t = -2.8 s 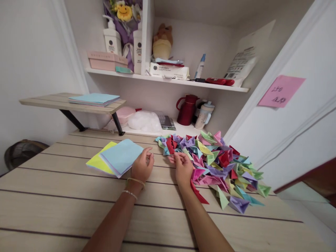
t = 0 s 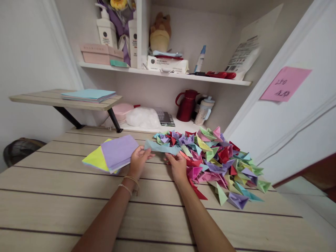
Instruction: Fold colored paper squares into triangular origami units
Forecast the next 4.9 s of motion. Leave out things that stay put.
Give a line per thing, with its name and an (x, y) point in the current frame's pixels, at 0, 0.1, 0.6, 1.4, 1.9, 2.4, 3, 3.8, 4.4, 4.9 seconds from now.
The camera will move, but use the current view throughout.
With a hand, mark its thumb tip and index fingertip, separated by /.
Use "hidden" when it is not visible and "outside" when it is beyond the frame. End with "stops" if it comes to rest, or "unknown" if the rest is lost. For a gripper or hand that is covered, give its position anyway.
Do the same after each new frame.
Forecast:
light blue paper square: (163, 148) (161, 146) (158, 146) (155, 148) (155, 147) (157, 144) (159, 144) (162, 155) (156, 149) (154, 148)
left hand: (152, 149)/(148, 150) (149, 148)/(146, 150) (151, 149)/(146, 149) (151, 153)/(152, 152) (157, 155)/(154, 156) (155, 151)/(152, 153) (155, 152)/(156, 153) (158, 155)/(155, 147) (153, 150)/(153, 148) (151, 152)/(148, 145)
right hand: (166, 153)/(167, 152) (166, 154)/(166, 154) (171, 152)/(168, 147) (156, 162)/(158, 152) (166, 152)/(164, 152) (164, 154)/(164, 153) (157, 162)/(164, 146) (155, 164)/(161, 146) (155, 161)/(156, 156) (157, 161)/(161, 150)

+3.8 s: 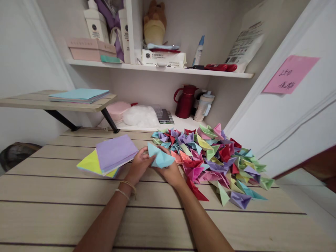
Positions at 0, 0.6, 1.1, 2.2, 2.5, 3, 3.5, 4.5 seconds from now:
light blue paper square: (160, 157) (154, 150) (152, 150) (155, 154) (156, 156) (157, 155) (158, 162) (164, 160)
left hand: (157, 157)/(153, 148) (151, 151)/(151, 149) (150, 153)/(146, 146) (153, 153)/(153, 149) (154, 152)/(155, 154) (152, 152)/(153, 159) (154, 153)/(157, 154) (158, 157)/(162, 154)
right hand: (154, 166)/(160, 147) (154, 163)/(154, 157) (156, 163)/(159, 151) (161, 157)/(157, 158) (161, 158)/(159, 158) (162, 155)/(161, 160) (160, 160)/(161, 151) (165, 159)/(162, 159)

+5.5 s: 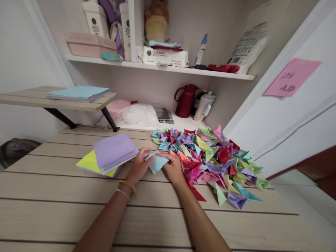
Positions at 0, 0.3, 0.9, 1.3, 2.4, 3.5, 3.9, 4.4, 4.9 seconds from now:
light blue paper square: (156, 162) (152, 159) (158, 157) (156, 154) (158, 153) (158, 158) (156, 154) stops
left hand: (156, 157)/(154, 151) (150, 153)/(151, 152) (154, 155)/(154, 154) (150, 152)/(153, 154) (151, 151)/(153, 152) (152, 154)/(150, 152) (157, 160)/(153, 151) (155, 157)/(151, 153) (153, 153)/(153, 152)
right hand: (160, 162)/(157, 155) (154, 166)/(154, 158) (163, 156)/(165, 153) (162, 155)/(160, 155) (165, 153)/(163, 153) (165, 156)/(164, 152) (161, 158)/(161, 148) (164, 154)/(160, 155) (162, 155)/(160, 151)

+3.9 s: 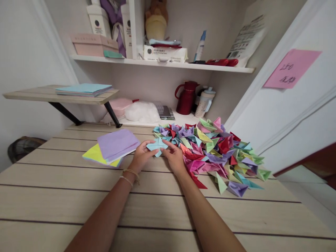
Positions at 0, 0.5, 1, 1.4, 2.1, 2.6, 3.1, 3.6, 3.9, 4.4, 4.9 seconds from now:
light blue paper square: (158, 146) (158, 146) (155, 146) (157, 146) (164, 148) (163, 147) (159, 151) (163, 152) (162, 153) (164, 152) (160, 151)
left hand: (158, 151)/(154, 143) (156, 148)/(153, 146) (154, 145)/(154, 145) (155, 145)/(155, 141) (159, 150)/(158, 146) (160, 150)/(159, 146) (157, 147)/(157, 147) (167, 163)/(168, 151) (160, 149)/(163, 148) (166, 159)/(170, 152) (158, 149)/(154, 145)
right hand: (162, 149)/(163, 142) (165, 145)/(161, 148) (163, 147)/(161, 144) (163, 148)/(159, 145) (162, 151)/(160, 150) (165, 151)/(163, 154) (160, 153)/(157, 150) (163, 152)/(161, 144) (160, 153)/(160, 143) (163, 154)/(162, 144) (160, 155)/(159, 144)

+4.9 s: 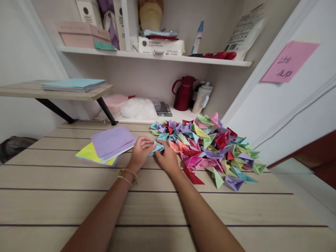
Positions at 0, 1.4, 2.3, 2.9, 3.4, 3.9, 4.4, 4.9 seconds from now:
light blue paper square: (157, 148) (153, 142) (158, 147) (156, 143) (157, 145) (158, 143) (153, 141) (157, 147)
left hand: (155, 146)/(151, 142) (153, 146)/(155, 151) (157, 146)/(157, 141) (152, 144)/(153, 141) (149, 139)/(153, 140) (155, 145)/(152, 145) (143, 137)/(143, 135) (142, 141)/(143, 141)
right hand: (157, 152)/(155, 142) (158, 149)/(155, 140) (162, 148)/(156, 141) (153, 151)/(156, 138) (162, 149)/(156, 139) (162, 143)/(159, 142) (166, 141)/(164, 141) (172, 144)/(170, 144)

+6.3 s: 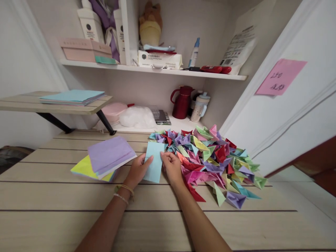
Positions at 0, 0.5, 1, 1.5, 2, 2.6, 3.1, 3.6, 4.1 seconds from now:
light blue paper square: (154, 162) (153, 154) (160, 148) (158, 146) (153, 152) (150, 156) (153, 156) (155, 155) (153, 151)
left hand: (154, 159)/(155, 157) (143, 152)/(145, 146) (149, 156)/(147, 148) (153, 157)/(150, 149) (141, 150)/(147, 147) (148, 157)/(147, 148) (151, 161)/(151, 149) (149, 159)/(150, 151) (145, 154)/(144, 149)
right hand: (161, 154)/(161, 159) (160, 158)/(159, 153) (156, 160)/(155, 160) (162, 154)/(164, 148) (162, 157)/(160, 153) (156, 161)/(154, 158) (155, 165)/(152, 161) (157, 163)/(155, 155) (156, 162)/(155, 153)

